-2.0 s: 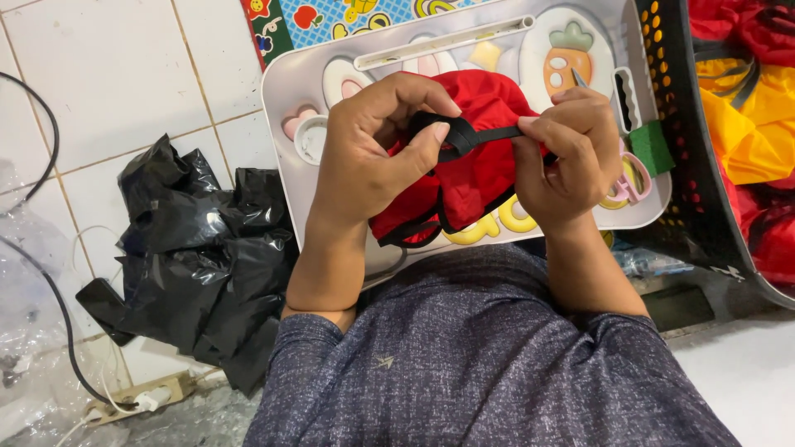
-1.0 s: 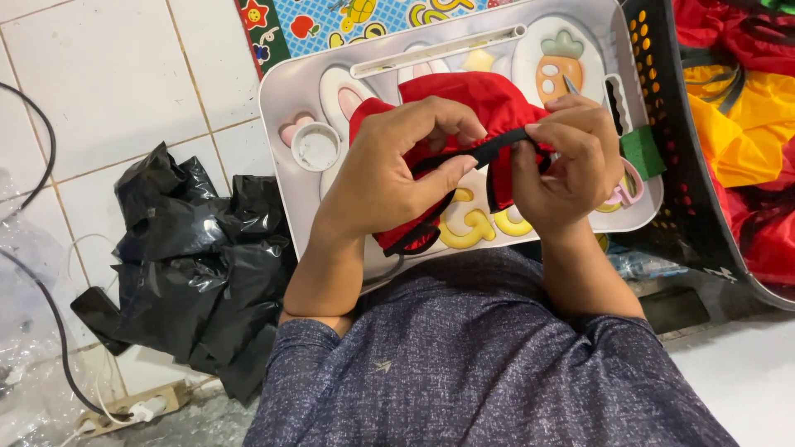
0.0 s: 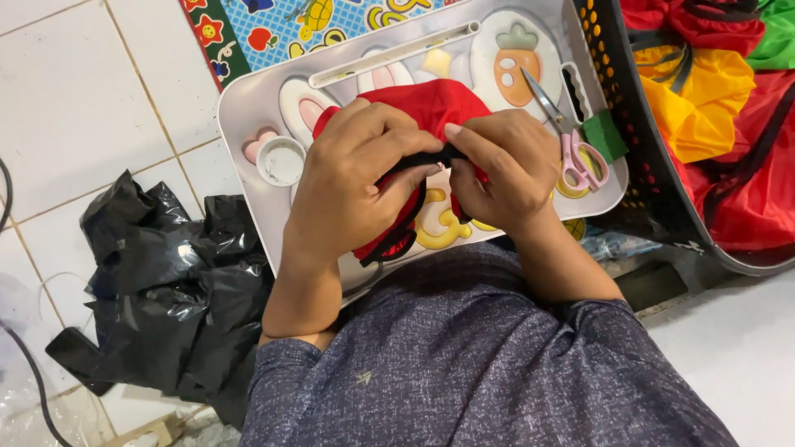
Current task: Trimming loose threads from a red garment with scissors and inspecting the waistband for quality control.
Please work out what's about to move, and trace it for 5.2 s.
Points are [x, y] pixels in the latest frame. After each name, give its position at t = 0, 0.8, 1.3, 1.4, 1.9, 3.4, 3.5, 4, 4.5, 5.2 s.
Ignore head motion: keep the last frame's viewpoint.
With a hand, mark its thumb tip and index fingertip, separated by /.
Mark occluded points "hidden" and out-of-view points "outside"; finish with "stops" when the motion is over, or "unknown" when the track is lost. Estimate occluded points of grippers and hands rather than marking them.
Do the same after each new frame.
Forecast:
red garment with black trim: [425, 124] [424, 125] [418, 129] [422, 127] [431, 138] [427, 131] [429, 132] [438, 132] [439, 132] [436, 123]
left hand: [435, 157]/[439, 147] [432, 155]/[439, 126] [433, 149]/[435, 140] [444, 152]/[437, 144] [431, 154]/[426, 153] [423, 147]/[423, 157] [422, 147]/[421, 154] [436, 149]/[433, 146] [445, 153]/[444, 160] [445, 154]/[447, 133]
right hand: [467, 141]/[450, 129] [449, 166]/[452, 153] [464, 146]/[457, 141] [467, 151]/[461, 138] [479, 145]/[477, 153] [458, 151]/[469, 165] [454, 154]/[477, 162] [476, 147]/[477, 165] [472, 143]/[482, 164] [471, 142]/[482, 158]

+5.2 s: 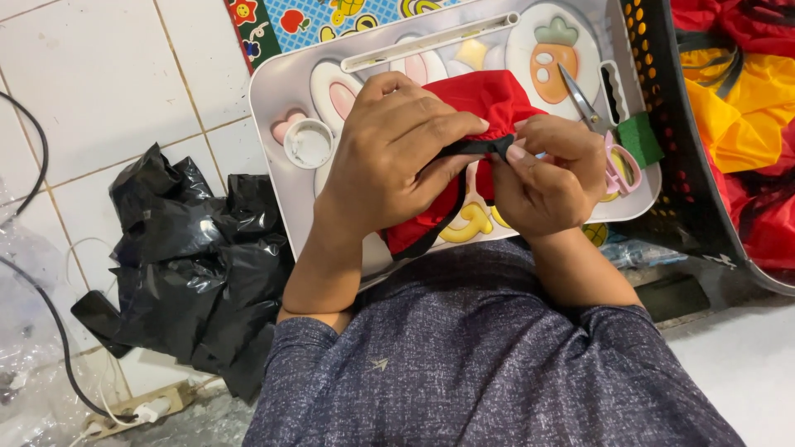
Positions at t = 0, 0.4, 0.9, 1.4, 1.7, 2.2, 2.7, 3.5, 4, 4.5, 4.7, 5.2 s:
red garment with black trim: [472, 114] [478, 122] [467, 168] [474, 157] [450, 167] [461, 174] [440, 172] [422, 141] [416, 138] [416, 131] stops
pink-handled scissors: [598, 127] [598, 127] [598, 127] [598, 127] [598, 127] [598, 126] [604, 130] [504, 178] [495, 174] [492, 178] stops
left hand: [480, 146]/[484, 124] [466, 138]/[473, 139] [460, 135]/[482, 137] [452, 102]/[450, 99] [425, 105]/[430, 98] [440, 102]/[443, 99] [433, 100]/[434, 102] [389, 95]/[388, 91] [392, 100]/[391, 96] [387, 96]/[389, 104] [384, 98]/[385, 105] [379, 93]/[377, 98]
right hand: [505, 136]/[517, 153] [511, 143]/[510, 133] [504, 129]/[520, 132] [520, 143]/[527, 133] [604, 146]/[624, 145] [604, 183]/[626, 176] [611, 176]/[615, 165] [497, 219]/[537, 199] [494, 216]/[530, 196] [487, 222]/[526, 202] [479, 220]/[519, 209] [473, 232]/[511, 212]

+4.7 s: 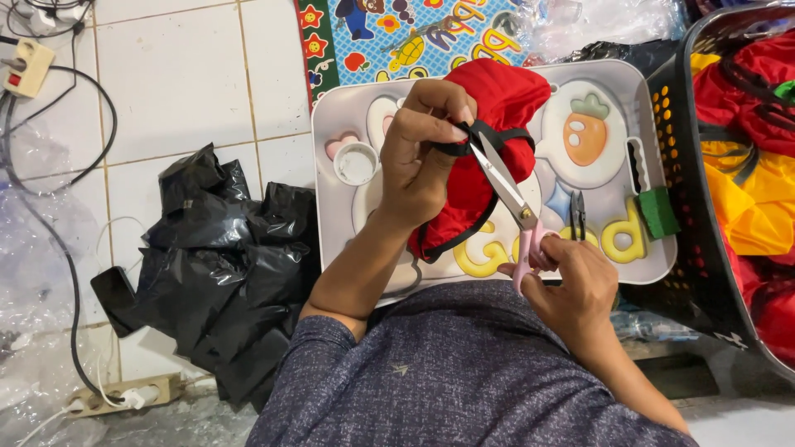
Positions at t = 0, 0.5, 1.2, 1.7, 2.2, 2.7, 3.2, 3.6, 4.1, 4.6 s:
left hand: [455, 135]/[457, 140] [452, 130]/[451, 133] [451, 132]/[453, 137] [451, 125]/[453, 131] [457, 122]/[456, 122] [460, 119]/[456, 117] [460, 121]/[459, 123] [468, 123]/[467, 127] [461, 121]/[459, 124] [460, 121]/[457, 123]
right hand: [503, 260]/[543, 255] [497, 270]/[534, 257] [506, 266]/[547, 254] [503, 271]/[539, 249] [495, 261]/[519, 253] [504, 269]/[534, 250] [510, 279]/[541, 253] [503, 265]/[546, 252] [517, 251]/[549, 250] [511, 258]/[548, 246]

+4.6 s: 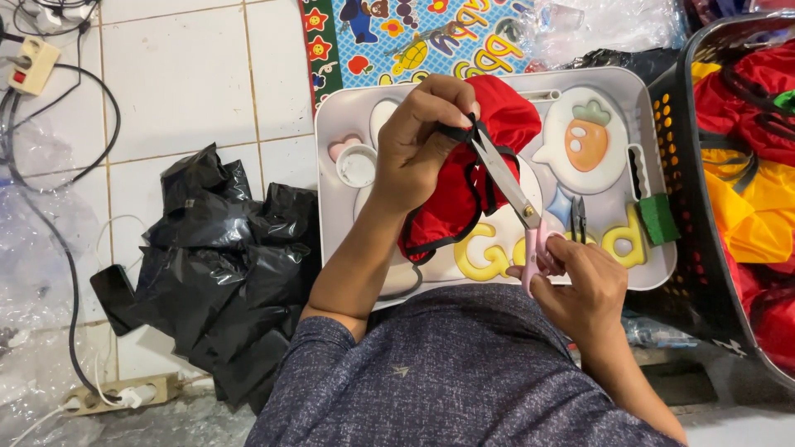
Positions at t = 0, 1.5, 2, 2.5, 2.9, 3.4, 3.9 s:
red garment with black trim: [470, 169] [469, 179] [466, 171] [469, 188] [459, 198] stops
pink-handled scissors: [529, 215] [530, 216] [526, 215] [538, 213] [544, 216] [558, 213] [562, 216]
left hand: [464, 124]/[461, 126] [466, 126]/[467, 125] [461, 121]/[467, 123] [468, 123]/[473, 118] [465, 130]/[465, 134] [466, 128]/[469, 131] [470, 140]/[481, 129]
right hand: [511, 261]/[548, 250] [515, 262]/[549, 253] [502, 256]/[540, 255] [521, 262]/[546, 239] [563, 257]/[570, 249] [545, 258]/[582, 244] [547, 272]/[590, 250]

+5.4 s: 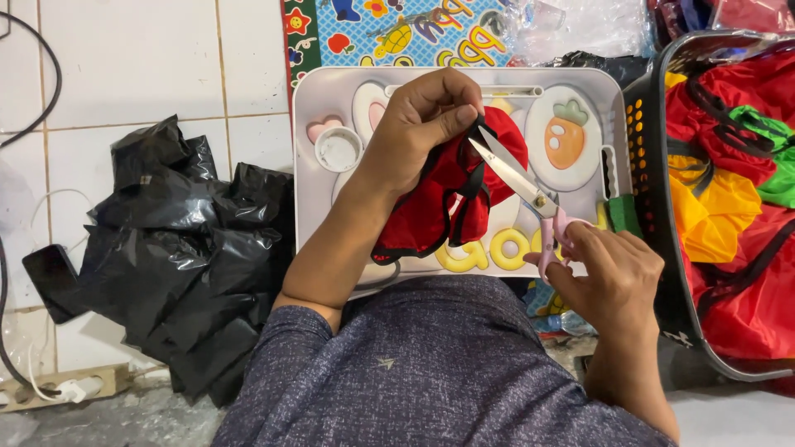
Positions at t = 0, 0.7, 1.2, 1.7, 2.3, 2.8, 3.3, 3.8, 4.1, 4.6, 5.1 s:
red garment with black trim: [450, 186] [456, 180] [454, 171] [454, 168] [460, 168] [456, 167] [448, 167] [448, 168] [454, 167] stops
pink-handled scissors: [543, 204] [543, 211] [543, 204] [542, 202] [539, 203] [538, 197] [548, 195] [546, 195] [525, 200] [539, 201] [565, 198]
right hand: [526, 248]/[568, 239] [514, 254]/[558, 248] [521, 248]/[558, 246] [519, 242]/[558, 251] [512, 250]/[551, 244] [521, 239]/[555, 244] [523, 237]/[565, 242] [559, 227]/[569, 255] [503, 259]/[537, 243] [523, 245]/[558, 243] [523, 251]/[565, 241]

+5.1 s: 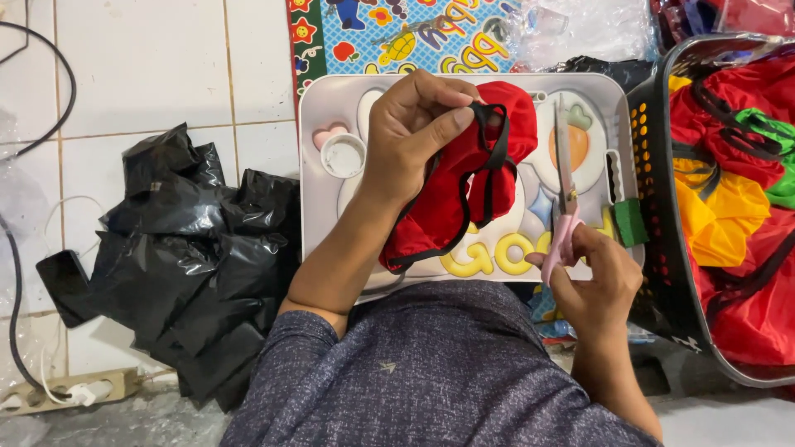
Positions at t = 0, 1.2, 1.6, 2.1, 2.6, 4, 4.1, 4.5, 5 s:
red garment with black trim: [457, 174] [447, 172] [446, 174] [460, 175] [488, 171] [478, 180] [476, 164] [500, 170] [501, 170]
pink-handled scissors: [568, 201] [542, 201] [563, 198] [618, 200] [628, 196] [639, 190] stops
left hand: [468, 114]/[465, 106] [476, 123]/[471, 118] [484, 126]/[480, 115] [489, 119]/[498, 91] [494, 123]/[510, 124] [508, 176]/[513, 161] [495, 176]/[514, 164] [509, 162]/[503, 173] [503, 158]/[487, 179]
right hand: [527, 255]/[569, 245] [547, 244]/[560, 249] [548, 245]/[569, 232] [579, 237]/[600, 224] [618, 246]/[630, 233] [546, 147]/[534, 148] [550, 141]/[541, 146] [560, 172]/[557, 178] [559, 182]/[559, 189]

